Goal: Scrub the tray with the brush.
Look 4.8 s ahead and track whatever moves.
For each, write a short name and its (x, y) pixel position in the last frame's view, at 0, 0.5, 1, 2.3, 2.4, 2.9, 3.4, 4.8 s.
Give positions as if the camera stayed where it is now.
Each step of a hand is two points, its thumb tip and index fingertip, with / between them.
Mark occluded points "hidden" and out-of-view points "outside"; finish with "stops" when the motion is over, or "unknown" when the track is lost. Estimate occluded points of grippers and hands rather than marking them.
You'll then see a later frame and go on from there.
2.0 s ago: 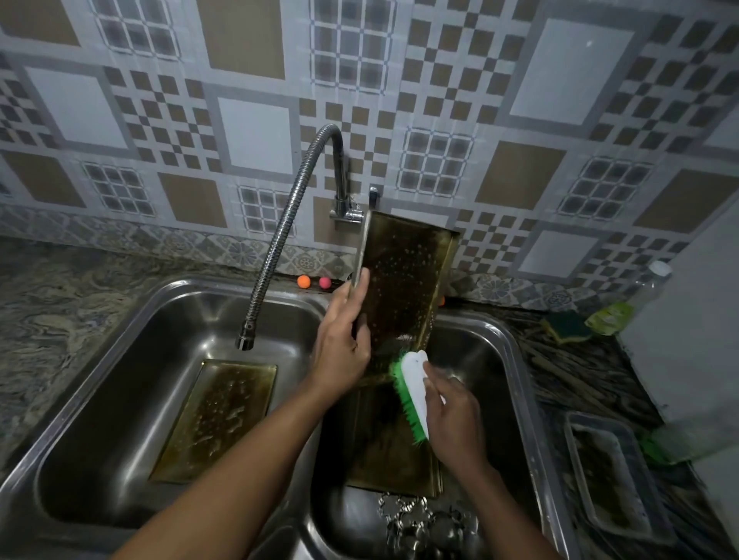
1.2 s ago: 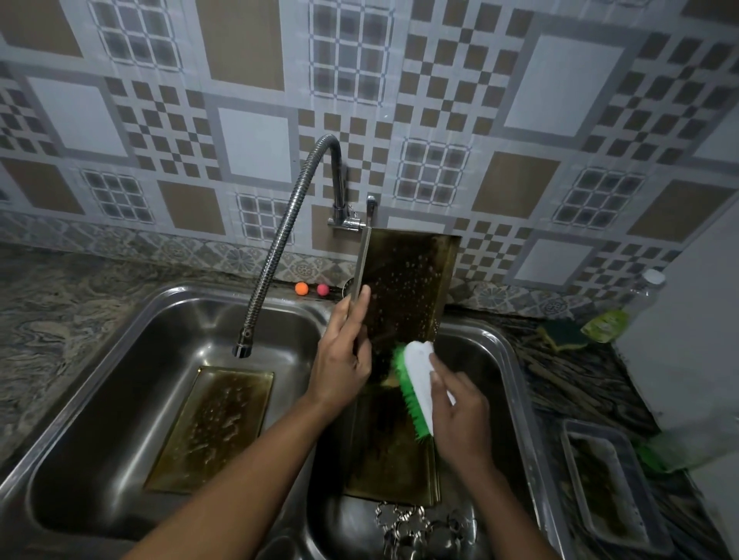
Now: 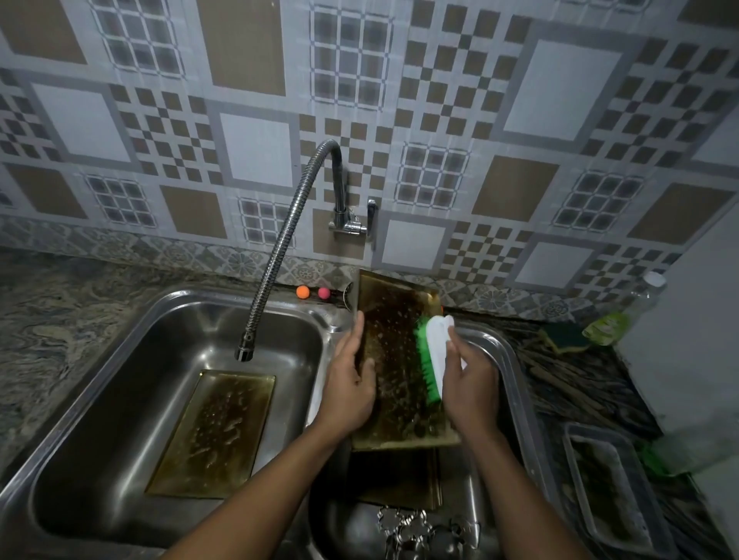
white scrub brush with green bristles: (434, 356) (408, 331) (426, 342) (463, 376) (456, 366) (407, 362) (437, 370) (416, 370)
greasy rectangular metal tray: (400, 364) (400, 390) (396, 381) (419, 333) (406, 348) (390, 396) (409, 408) (389, 370)
left hand: (372, 357)/(360, 309) (367, 373)/(360, 323) (366, 367)/(362, 317) (424, 378)/(418, 327) (433, 376)/(425, 328) (372, 364)/(362, 321) (384, 378)/(378, 328) (357, 327)/(348, 301)
right hand: (450, 344)/(450, 327) (423, 319)/(423, 302) (440, 328)/(440, 314) (441, 372)/(438, 364) (430, 380)/(429, 368) (404, 386)/(402, 366) (456, 354)/(457, 341) (435, 359)/(435, 340)

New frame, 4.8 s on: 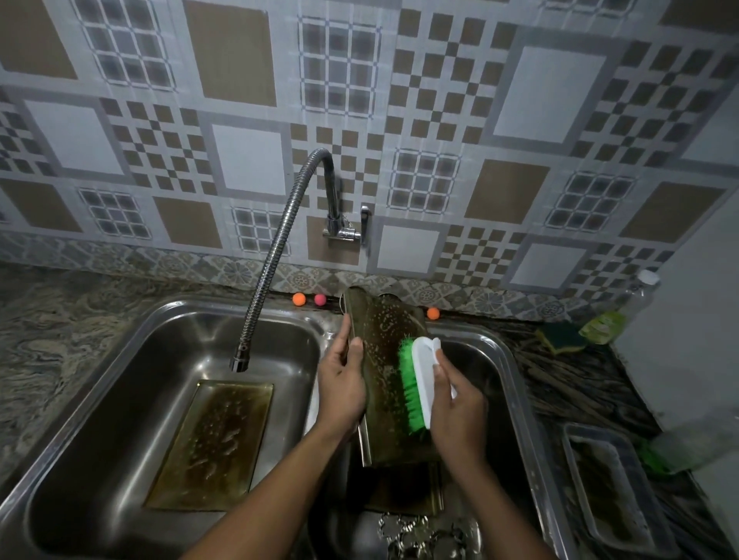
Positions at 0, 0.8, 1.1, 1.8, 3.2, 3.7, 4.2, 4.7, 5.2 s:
white scrub brush with green bristles: (418, 381) (451, 381) (387, 348) (422, 379) (252, 426) (261, 432) (260, 414) (345, 373) (552, 431)
greasy rectangular metal tray: (390, 381) (406, 394) (403, 426) (393, 374) (226, 427) (231, 447) (224, 448) (206, 442) (206, 442)
left hand: (357, 338)/(349, 312) (375, 350)/(369, 323) (378, 357)/(378, 332) (401, 362)/(402, 332) (169, 430)/(176, 421) (178, 441)/(184, 432) (178, 450)/(183, 427) (281, 399)/(277, 379) (377, 442)/(359, 438)
right hand: (437, 370)/(436, 350) (469, 372)/(471, 356) (406, 330)/(406, 311) (386, 432)/(396, 388) (226, 427)/(227, 414) (231, 434)/(239, 425) (244, 428)/(256, 406) (350, 381)/(352, 359) (564, 432)/(562, 411)

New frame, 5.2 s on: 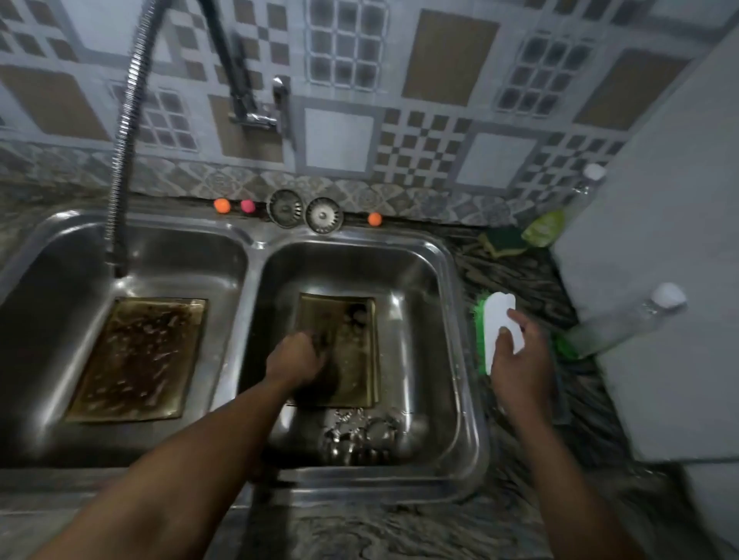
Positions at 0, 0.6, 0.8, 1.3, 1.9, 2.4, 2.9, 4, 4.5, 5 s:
white scrub brush with green bristles: (497, 330) (551, 370) (552, 370) (548, 372) (545, 374) (539, 292) (414, 260) (333, 251) (322, 252) (336, 266)
greasy rectangular metal tray: (336, 350) (362, 357) (369, 358) (364, 345) (387, 280) (387, 243) (368, 274) (350, 269) (340, 261) (352, 238)
left hand: (332, 352)/(316, 349) (321, 376)/(326, 370) (338, 366)/(334, 356) (354, 361)/(358, 330) (366, 347)/(372, 297) (358, 291)/(361, 234) (338, 293)/(322, 233) (347, 280)/(308, 225) (327, 253)/(301, 216) (300, 245)/(306, 211)
right hand: (507, 330)/(508, 311) (559, 366)/(557, 353) (561, 366)/(559, 353) (556, 367)/(554, 354) (556, 367)/(553, 354) (554, 290)/(559, 272) (435, 250)/(440, 232) (353, 236)/(347, 215) (342, 236)/(337, 213) (352, 258)/(352, 232)

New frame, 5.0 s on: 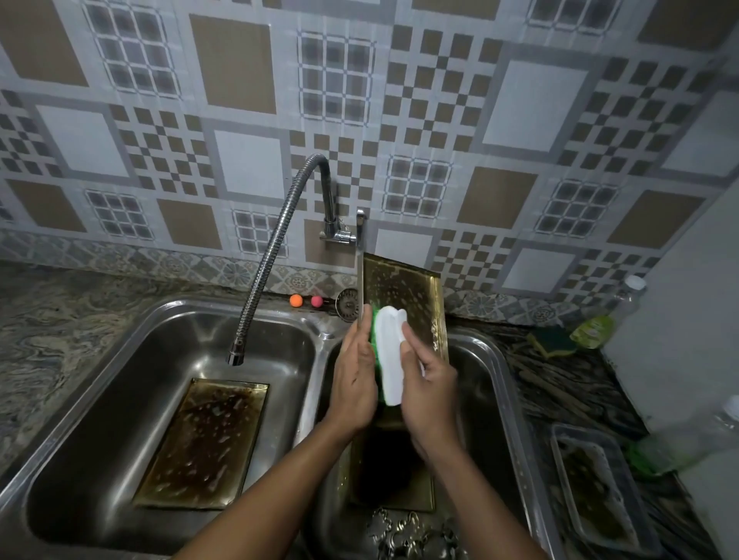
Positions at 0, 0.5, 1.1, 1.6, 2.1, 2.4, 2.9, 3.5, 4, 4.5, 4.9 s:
white scrub brush with green bristles: (389, 352) (444, 368) (446, 335) (436, 322) (457, 345) (475, 364) (466, 346) (414, 352) (428, 336) (437, 361) (386, 386)
greasy rectangular metal tray: (405, 329) (395, 336) (412, 352) (414, 366) (399, 309) (437, 317) (410, 338) (393, 387) (418, 417) (405, 403) (382, 351)
left hand: (366, 335)/(365, 303) (369, 334)/(351, 299) (387, 347)/(373, 308) (395, 361)/(374, 319) (363, 336)/(364, 284) (384, 343)/(378, 295) (436, 387)/(430, 331) (377, 344)/(361, 292) (390, 356)/(389, 312) (373, 339)/(373, 306) (352, 312)/(341, 285)
right hand: (404, 346)/(404, 323) (460, 364)/(464, 340) (466, 326)/(468, 308) (453, 309)/(452, 293) (468, 348)/(458, 330) (464, 338)/(460, 345) (433, 358)/(441, 362) (420, 354)/(422, 331) (449, 321)/(450, 306) (456, 344)/(456, 330) (405, 373)/(404, 345)

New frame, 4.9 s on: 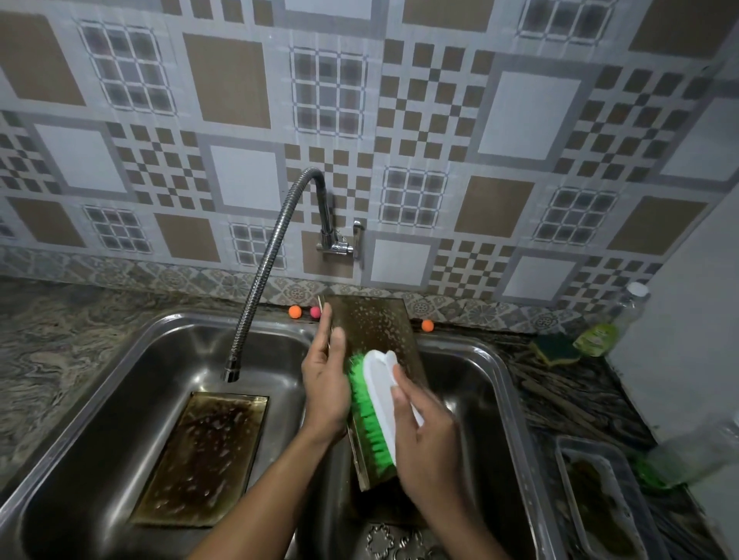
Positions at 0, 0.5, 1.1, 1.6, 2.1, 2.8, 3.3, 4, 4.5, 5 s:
white scrub brush with green bristles: (376, 406) (383, 401) (436, 381) (476, 393) (466, 406) (257, 422) (245, 429) (252, 406) (349, 385) (583, 448)
greasy rectangular metal tray: (373, 369) (377, 371) (385, 390) (402, 422) (391, 412) (216, 452) (212, 457) (210, 457) (195, 455) (195, 455)
left hand: (341, 330)/(331, 302) (351, 340)/(336, 303) (357, 342)/(360, 313) (388, 365)/(392, 346) (343, 420)/(350, 387) (155, 451)/(167, 446) (160, 450)/(172, 436) (173, 445)/(172, 433) (291, 412)/(286, 392) (385, 459)/(371, 450)
right hand: (396, 392)/(394, 363) (401, 387)/(400, 360) (423, 401)/(416, 382) (452, 416)/(451, 397) (435, 428)/(440, 407) (231, 457)/(230, 449) (207, 455)/(215, 451) (238, 426)/(240, 405) (350, 398)/(348, 374) (591, 445)/(589, 428)

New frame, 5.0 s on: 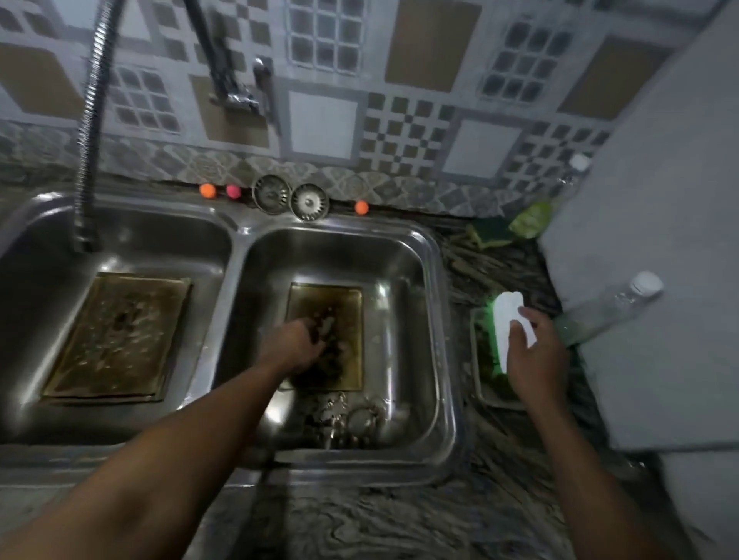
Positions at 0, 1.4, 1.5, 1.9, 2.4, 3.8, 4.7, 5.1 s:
white scrub brush with green bristles: (508, 328) (514, 362) (512, 361) (517, 363) (543, 341) (361, 249) (297, 279) (289, 234)
greasy rectangular metal tray: (326, 337) (334, 328) (337, 313) (362, 277) (371, 258) (321, 289) (308, 252) (312, 261)
left hand: (325, 344)/(313, 337) (313, 337)/(327, 312) (320, 342)/(334, 306) (340, 334)/(345, 287) (331, 313)/(348, 259) (293, 281)/(287, 240) (285, 260)/(261, 219) (290, 251)/(272, 215)
right hand: (515, 325)/(518, 310) (520, 354)/(520, 346) (519, 353)/(519, 346) (523, 355)/(523, 347) (552, 334)/(552, 325) (379, 235)/(384, 225) (320, 261)/(317, 239) (308, 214)/(307, 199)

